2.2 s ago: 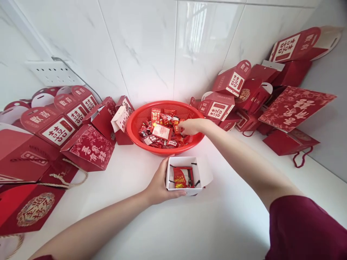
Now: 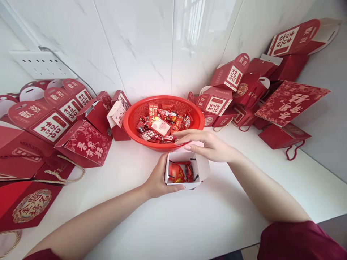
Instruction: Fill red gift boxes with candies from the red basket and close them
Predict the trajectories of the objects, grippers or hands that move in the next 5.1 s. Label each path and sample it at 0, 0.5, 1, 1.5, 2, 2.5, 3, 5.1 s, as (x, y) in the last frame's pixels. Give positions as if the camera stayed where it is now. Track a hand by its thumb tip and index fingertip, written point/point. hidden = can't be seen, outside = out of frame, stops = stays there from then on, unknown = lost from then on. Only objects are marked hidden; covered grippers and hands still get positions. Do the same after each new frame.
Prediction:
red gift box with gold emblem and cord: (183, 170) (190, 179) (197, 186) (194, 189) (193, 189) (123, 214) outside hidden
left hand: (184, 188)/(177, 153) (158, 164)/(167, 151) (175, 178)/(178, 161) (179, 178)/(176, 158) (199, 204)/(196, 175) (125, 221)/(135, 192) outside unknown
right hand: (187, 146)/(178, 145) (212, 201)/(206, 154) (207, 196)/(207, 150) (206, 206)/(197, 189) (196, 183)/(191, 161) (209, 174)/(202, 156) (204, 174)/(198, 159) (293, 128)/(296, 123)

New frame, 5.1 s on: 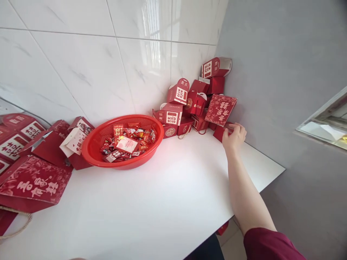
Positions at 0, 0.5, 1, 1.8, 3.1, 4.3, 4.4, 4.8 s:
red gift box with double-happiness label: (178, 93) (178, 93) (178, 93) (167, 165) (139, 208) (142, 204) (141, 203) (140, 205)
right hand: (227, 130)/(229, 126) (211, 133)/(210, 130) (166, 117)/(163, 108) (182, 154)/(186, 154) (138, 203)/(142, 205) (162, 194)/(159, 197) (160, 195)/(159, 198) (148, 203)/(140, 198)

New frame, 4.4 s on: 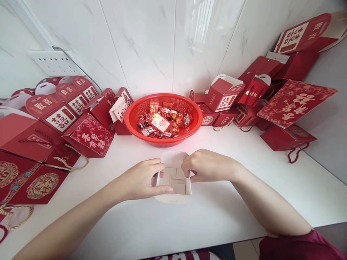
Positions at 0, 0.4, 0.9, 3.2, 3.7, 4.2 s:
red gift box with double-happiness label: (175, 179) (175, 181) (179, 177) (176, 169) stops
left hand: (172, 190)/(161, 181) (173, 206)/(166, 177) (179, 203)/(170, 177) (173, 194)/(168, 152) stops
right hand: (191, 177)/(190, 180) (184, 183)/(175, 174) (189, 168)/(179, 152) unknown

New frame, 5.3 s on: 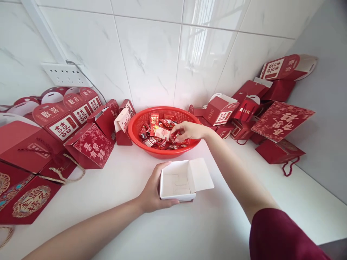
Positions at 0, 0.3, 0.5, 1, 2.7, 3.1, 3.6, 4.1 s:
red candy packet with round emblem: (175, 137) (181, 137) (181, 138) (173, 183) stops
red and white snack packet: hidden hidden hidden hidden hidden (164, 131) (179, 156) (181, 168)
left hand: (178, 203)/(171, 163) (179, 204)/(174, 165) (178, 208)/(174, 166) (177, 190)/(165, 158) (174, 197)/(166, 162) (176, 198)/(167, 161) (177, 200)/(170, 163) (178, 202)/(170, 162)
right hand: (175, 143)/(170, 139) (179, 134)/(173, 130) (179, 131)/(175, 129) (179, 158)/(168, 158) (173, 150)/(164, 144) (165, 139)/(169, 136) (184, 160)/(179, 154) (188, 166)/(183, 168)

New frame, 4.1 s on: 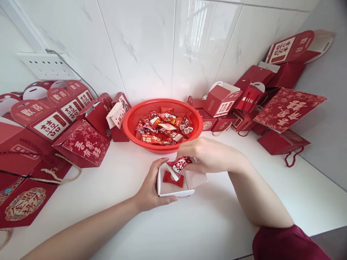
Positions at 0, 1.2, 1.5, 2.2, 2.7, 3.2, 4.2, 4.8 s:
red gift box with double-happiness label: (176, 180) (176, 179) (177, 180) (175, 181) (177, 178) (171, 168) (171, 167) (174, 167)
red and white snack packet: (178, 165) (174, 148) (178, 164) (177, 170) stops
left hand: (176, 200)/(167, 159) (177, 204)/(170, 162) (177, 202)/(170, 161) (175, 207)/(170, 162) (174, 206)/(170, 161) (171, 189)/(165, 153) (171, 183)/(163, 151) (176, 186)/(164, 151)
right hand: (186, 164)/(181, 166) (173, 153)/(175, 137) (174, 159)/(176, 156) (163, 143)/(157, 144) (149, 122)/(150, 120) (153, 124)/(160, 128) (159, 135)/(155, 128) (172, 132)/(168, 127)

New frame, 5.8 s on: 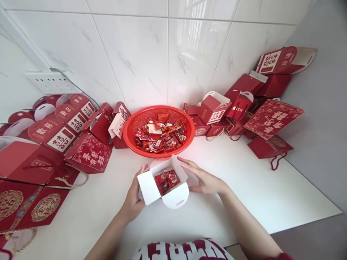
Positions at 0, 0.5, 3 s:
red gift box with double-happiness label: (167, 181) (167, 186) (15, 108)
left hand: (154, 193)/(144, 166) (159, 186)/(149, 166) (24, 96)/(3, 93)
right hand: (188, 186)/(178, 164) (177, 190)/(170, 174) (188, 159)/(187, 155)

